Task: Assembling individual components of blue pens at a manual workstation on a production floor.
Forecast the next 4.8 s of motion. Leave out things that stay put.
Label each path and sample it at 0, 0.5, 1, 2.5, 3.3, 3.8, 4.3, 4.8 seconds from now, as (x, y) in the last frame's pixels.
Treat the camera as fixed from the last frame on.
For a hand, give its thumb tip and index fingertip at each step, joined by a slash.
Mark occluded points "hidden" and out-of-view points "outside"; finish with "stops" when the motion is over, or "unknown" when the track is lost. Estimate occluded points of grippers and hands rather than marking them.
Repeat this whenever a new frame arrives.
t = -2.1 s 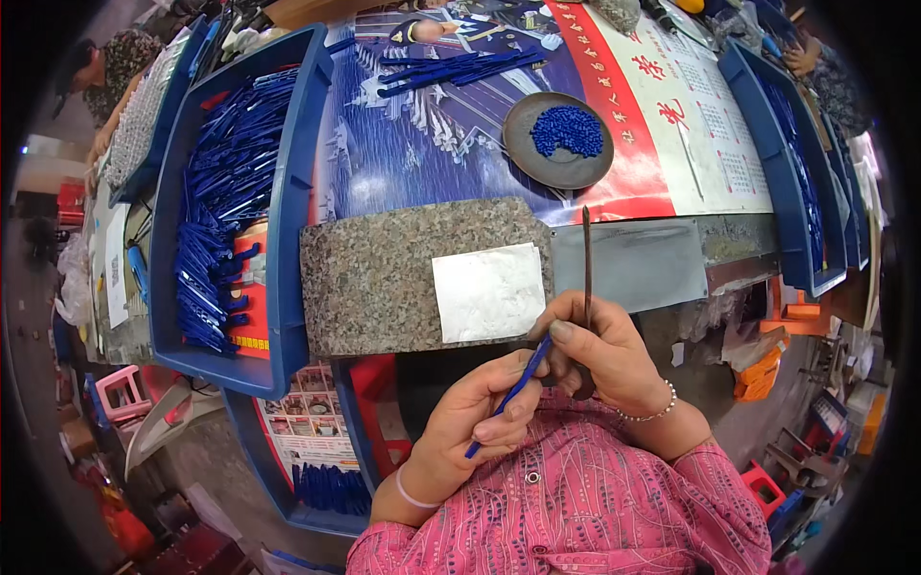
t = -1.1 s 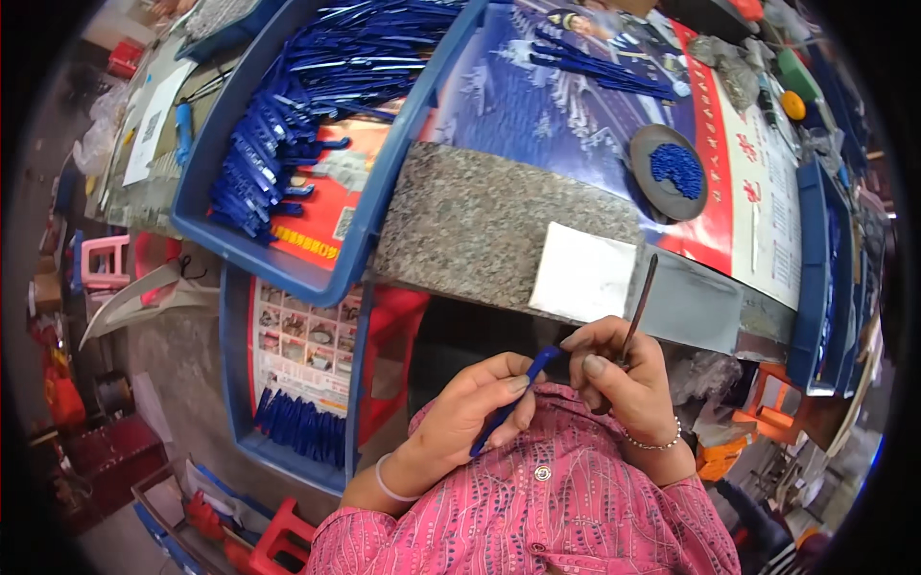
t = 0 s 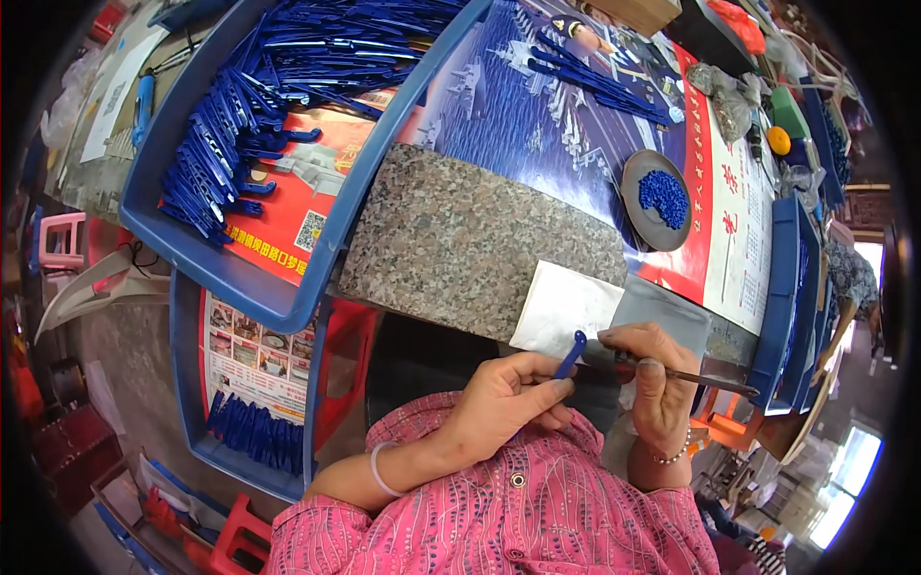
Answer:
blue hooked plastic pen part: (566, 367) (563, 356) (562, 356) (576, 410) (570, 418) (569, 412) (575, 421) (579, 415)
dark-handled screwdriver: (655, 369) (646, 402) (649, 388) (642, 380) (624, 378) (625, 376) (643, 361) (644, 358)
left hand: (564, 384)/(573, 373) (563, 372)/(571, 387) (567, 371)/(568, 396) (573, 421)/(578, 399) (571, 423)/(572, 419) (568, 421)/(569, 414) (582, 414)/(589, 402) (585, 409)/(587, 395)
right hand: (649, 357)/(614, 341) (646, 400)/(604, 360) (615, 388)/(617, 362) (601, 391)/(591, 378) (596, 387)/(583, 385) (594, 383)/(582, 381) (614, 366)/(593, 367) (618, 363)/(597, 360)

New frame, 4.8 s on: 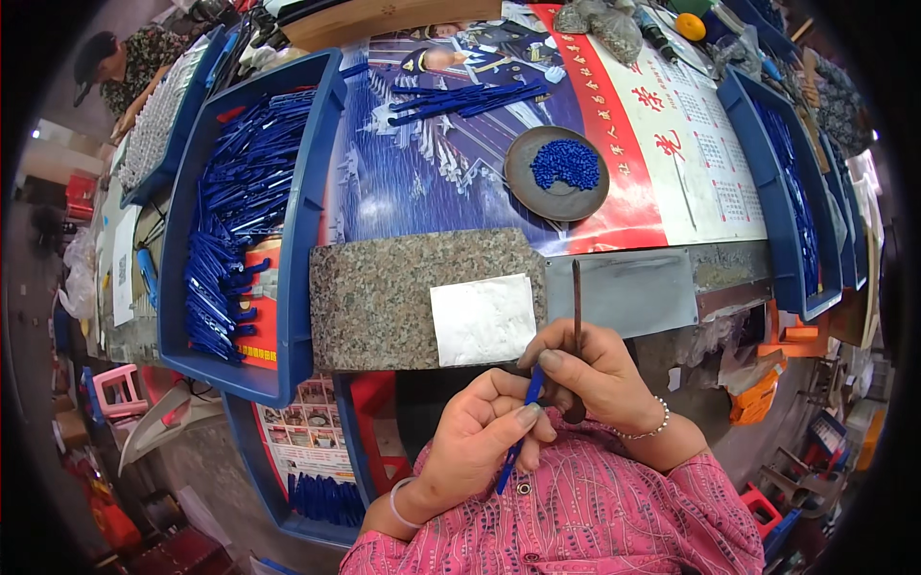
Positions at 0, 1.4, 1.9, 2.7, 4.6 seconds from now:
blue hooked plastic pen part: (525, 414) (387, 303) (393, 298) (402, 304) (397, 295)
dark-handled screwdriver: (578, 339) (470, 323) (472, 323) (476, 325) (454, 313)
left hand: (529, 407)/(534, 393) (388, 318)/(413, 310) (397, 317)/(418, 308) (409, 320)/(413, 326) (405, 314)/(404, 322)
right hand: (546, 355)/(529, 358) (516, 370)/(477, 325) (521, 366)/(480, 323) (528, 365)/(483, 327) (512, 347)/(463, 312)

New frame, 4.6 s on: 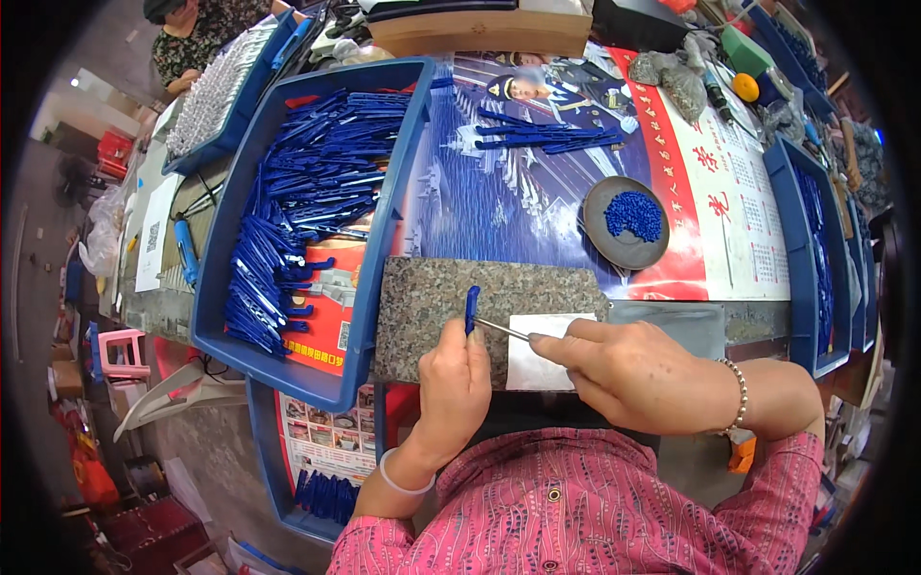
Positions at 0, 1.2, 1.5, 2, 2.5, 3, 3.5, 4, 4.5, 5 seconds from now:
blue hooked plastic pen part: (471, 315) (479, 320) (483, 324) (479, 323) (487, 318) (488, 355) (514, 375) (507, 386) (483, 404) (488, 382)
dark-handled screwdriver: (535, 341) (546, 344) (546, 345) (539, 341) (556, 341) (610, 370) (601, 386) (622, 402) (606, 390) (589, 362)
folded white paper: (551, 351) (551, 351) (551, 351) (551, 351) (551, 351) (551, 351) (551, 351) (551, 351) (551, 351) (554, 307)
left hand: (476, 335)/(473, 341) (484, 338)/(485, 342) (488, 342)/(483, 346) (485, 341)/(482, 343) (488, 339)/(484, 343) (493, 372)/(489, 352) (505, 392)/(503, 369) (503, 408)/(520, 395) (486, 417)/(506, 414) (487, 400)/(509, 402)
right hand: (583, 377)/(545, 342) (599, 383)/(557, 345) (603, 389)/(557, 347) (593, 385)/(550, 344) (593, 373)/(556, 339) (625, 402)/(609, 358) (610, 414)/(599, 372) (626, 432)/(623, 396) (594, 420)/(590, 391) (590, 392)/(578, 351)

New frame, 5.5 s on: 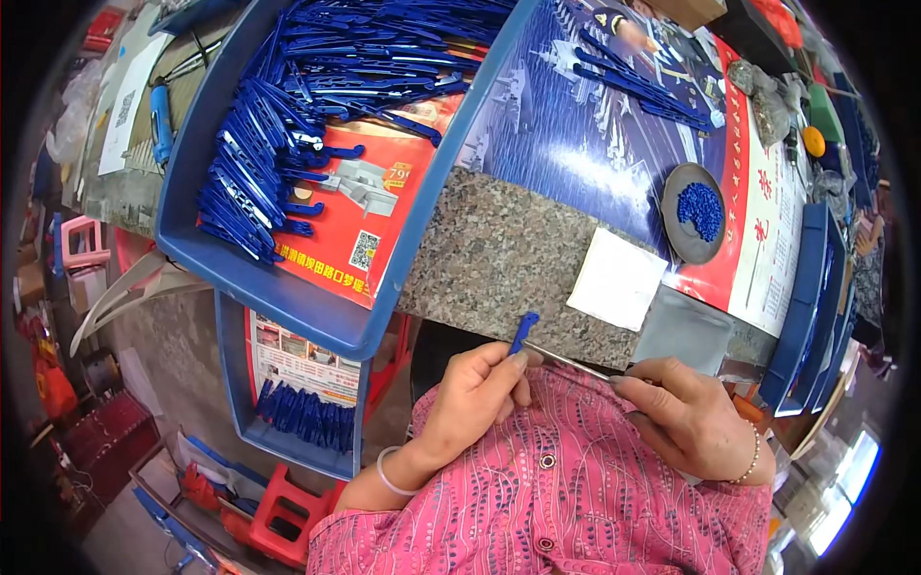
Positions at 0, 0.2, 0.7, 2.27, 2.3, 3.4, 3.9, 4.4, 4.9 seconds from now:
blue hooked plastic pen part: (520, 338) (522, 339) (527, 343) (527, 335) (527, 335) (574, 406) (572, 403) (577, 407) (568, 418)
dark-handled screwdriver: (612, 381) (615, 384) (617, 388) (598, 389) (600, 390) (629, 368) stops
left hand: (521, 358)/(538, 364) (526, 360)/(541, 368) (531, 363)/(523, 372) (531, 353)/(521, 363) (531, 352)/(520, 362) (575, 420)/(576, 398) (562, 406)/(574, 384) (567, 414)/(573, 398) (574, 409)/(583, 404)
right hand: (643, 421)/(625, 386) (648, 423)/(628, 388) (652, 429)/(632, 389) (629, 432)/(618, 395) (628, 431)/(619, 393) (597, 389)/(594, 383) (600, 387)/(598, 376) (601, 385)/(600, 377) (600, 390)/(594, 369)

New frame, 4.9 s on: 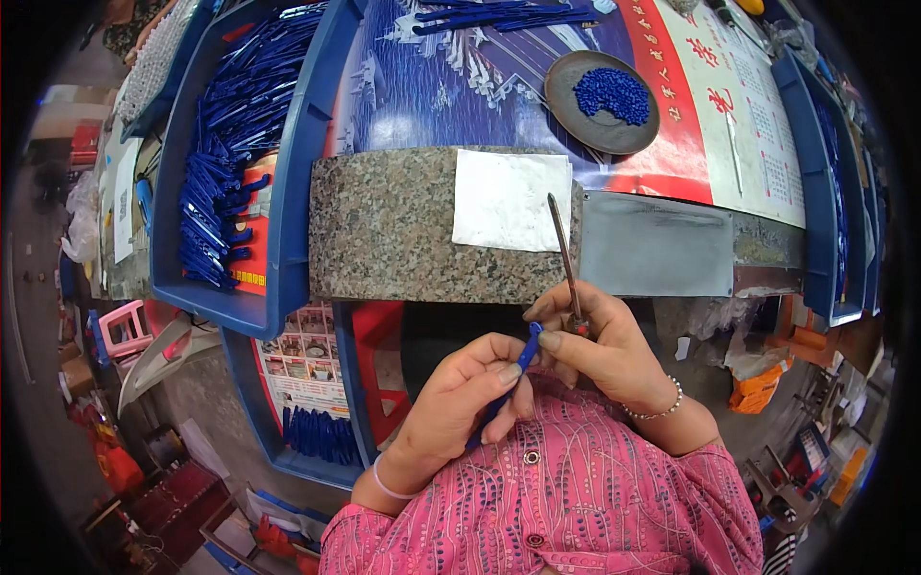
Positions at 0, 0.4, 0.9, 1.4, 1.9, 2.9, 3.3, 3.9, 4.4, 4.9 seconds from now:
blue hooked plastic pen part: (512, 378) (511, 383) (519, 372) (529, 358) (509, 357) (511, 351) (509, 350) (508, 349) (497, 340) (485, 336)
dark-handled screwdriver: (576, 305) (572, 316) (570, 317) (569, 318) (571, 325) (575, 336) (562, 364) (565, 356) (536, 318) (542, 323)
left hand: (514, 366)/(532, 360) (513, 362)/(534, 367) (513, 364)/(531, 359) (519, 366)/(534, 364) (511, 367)/(510, 340) (509, 371)/(508, 335) (507, 374)/(505, 337) (507, 371)/(502, 331) (493, 364)/(485, 328) (488, 359)/(482, 323)
right hand: (545, 337)/(535, 314) (543, 345)/(533, 322) (539, 347)/(532, 326) (542, 348)/(532, 325) (539, 356)/(533, 339) (531, 352)/(537, 340) (525, 362)/(528, 346) (521, 356)/(526, 346) (504, 344)/(497, 332) (505, 339)/(508, 326)

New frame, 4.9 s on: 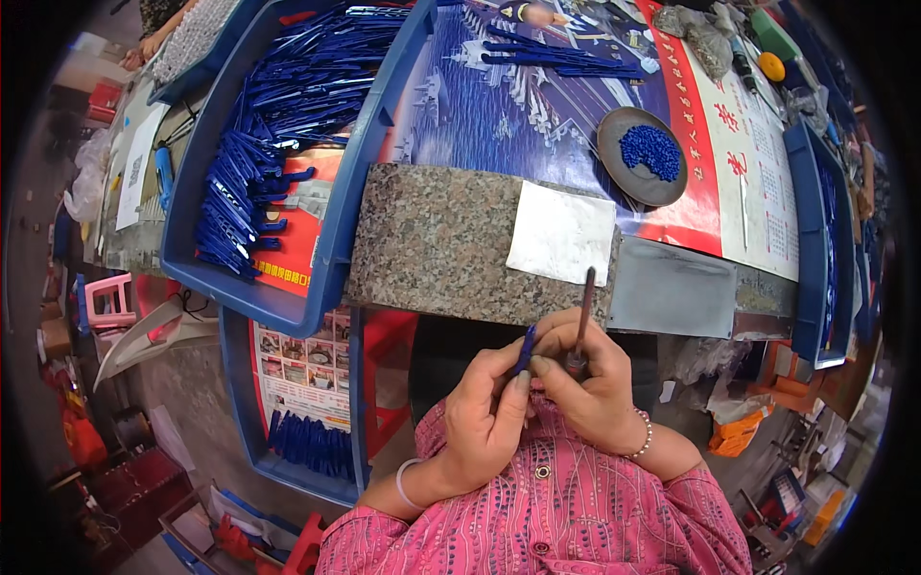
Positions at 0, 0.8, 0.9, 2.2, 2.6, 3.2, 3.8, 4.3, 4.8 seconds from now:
blue hooked plastic pen part: (522, 356) (537, 362) (539, 362) (541, 361) (543, 356) (547, 349) (516, 326) (533, 303) (532, 302)
dark-handled screwdriver: (578, 348) (585, 342) (584, 340) (583, 376) (601, 346) (610, 338) (694, 271) (687, 182) (687, 182)
thin metal pin: (744, 218) (744, 218) (744, 218) (744, 218) (744, 218) (744, 218) (744, 218) (757, 210) (770, 203)
left hand: (521, 379)/(520, 345) (525, 381)/(530, 347) (525, 382)/(534, 348) (534, 383)/(537, 349) (533, 376)/(542, 342) (552, 368)/(548, 353) (517, 340)/(519, 325) (531, 323)/(536, 306) (530, 316)/(540, 304)
right hand: (543, 361)/(547, 349) (548, 367)/(552, 356) (549, 365)/(551, 359) (557, 369)/(559, 357) (569, 358)/(567, 348) (591, 359)/(592, 316) (698, 302)/(719, 253) (747, 210)/(758, 186) (767, 209)/(765, 192)

